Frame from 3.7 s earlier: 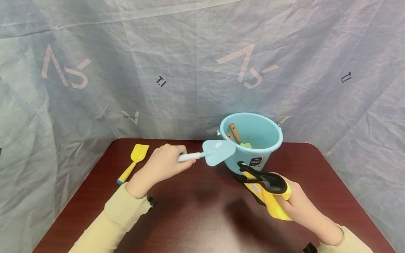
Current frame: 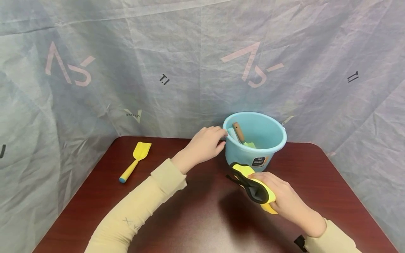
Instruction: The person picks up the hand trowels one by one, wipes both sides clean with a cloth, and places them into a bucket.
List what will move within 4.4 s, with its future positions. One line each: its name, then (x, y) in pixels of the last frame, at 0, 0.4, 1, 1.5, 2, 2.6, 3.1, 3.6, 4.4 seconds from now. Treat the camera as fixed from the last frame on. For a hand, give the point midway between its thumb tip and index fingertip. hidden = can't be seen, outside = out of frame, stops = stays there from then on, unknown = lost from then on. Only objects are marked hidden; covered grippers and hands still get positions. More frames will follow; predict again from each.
yellow hand trowel: (137, 160) (137, 160) (137, 160) (137, 159) (136, 159) (135, 160) (137, 161) (145, 162) (165, 167)
yellow cloth with black trim: (253, 186) (255, 187) (257, 189) (257, 191) (256, 191) (257, 190) (259, 189) (260, 186) (263, 180)
left hand: (226, 140) (196, 147) (159, 155) (136, 161) (130, 167) (130, 167) (132, 168) (137, 168) (150, 171)
right hand: (253, 186) (256, 187) (258, 189) (258, 191) (257, 191) (258, 191) (260, 190) (261, 187) (265, 179)

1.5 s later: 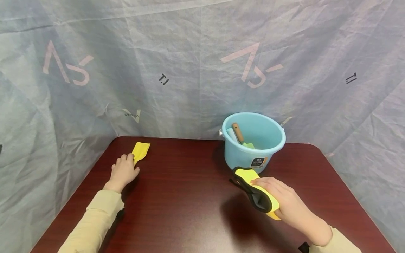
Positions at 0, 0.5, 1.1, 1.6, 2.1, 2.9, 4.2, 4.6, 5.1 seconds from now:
yellow hand trowel: (135, 160) (135, 160) (134, 160) (136, 161) (144, 162) (164, 167) (205, 182) (214, 188) (208, 183)
yellow cloth with black trim: (256, 191) (255, 191) (256, 190) (258, 189) (260, 186) (262, 180) (247, 182) (240, 187) (236, 192)
left hand: (135, 162) (129, 167) (128, 168) (130, 168) (135, 169) (149, 171) (186, 181) (195, 186) (200, 185)
right hand: (258, 191) (257, 191) (257, 191) (260, 190) (261, 187) (265, 180) (251, 181) (243, 187) (238, 195)

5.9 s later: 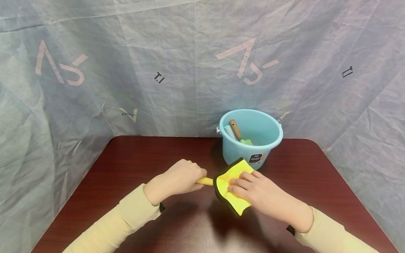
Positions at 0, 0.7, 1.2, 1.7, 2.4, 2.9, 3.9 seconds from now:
yellow hand trowel: (211, 182) (210, 181) (206, 180) (201, 180) (192, 178) (195, 179) (211, 182)
yellow cloth with black trim: (237, 186) (240, 184) (245, 185) (251, 187) (259, 179) (261, 170) (242, 169)
left hand: (199, 183) (194, 182) (189, 181) (182, 181) (175, 181) (179, 183) (195, 184)
right hand: (237, 190) (242, 189) (248, 190) (255, 190) (265, 183) (268, 175) (245, 171)

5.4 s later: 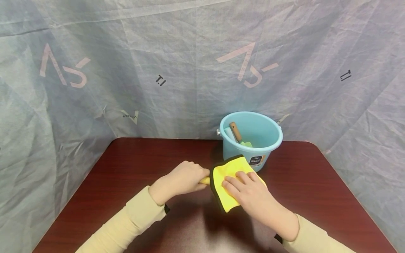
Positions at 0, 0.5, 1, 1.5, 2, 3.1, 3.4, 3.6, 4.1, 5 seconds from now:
yellow hand trowel: (208, 181) (211, 181) (213, 182) (207, 183) (201, 184) (192, 183) (195, 183) (200, 183) (208, 182) (205, 179)
yellow cloth with black trim: (235, 183) (241, 183) (244, 183) (249, 183) (255, 184) (262, 176) (258, 176) (254, 175) (242, 175) (234, 183)
left hand: (203, 183) (200, 183) (197, 184) (191, 185) (183, 187) (174, 187) (179, 186) (182, 186) (191, 184) (199, 182)
right hand: (231, 186) (234, 188) (239, 188) (245, 189) (251, 187) (263, 180) (259, 178) (256, 177) (243, 178) (231, 187)

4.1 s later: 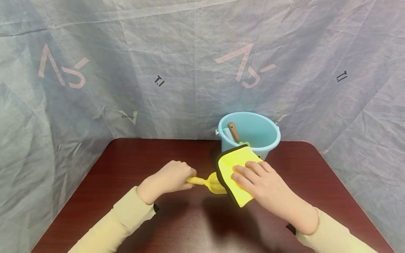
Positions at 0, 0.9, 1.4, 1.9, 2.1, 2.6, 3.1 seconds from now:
yellow cloth with black trim: (240, 174) (232, 183) (233, 183) (239, 182) (242, 181) (249, 181) (256, 182)
left hand: (189, 184) (198, 182) (197, 181) (194, 180) (193, 179) (188, 179) (184, 180)
right hand: (241, 177) (229, 186) (228, 187) (234, 186) (238, 185) (247, 185) (254, 185)

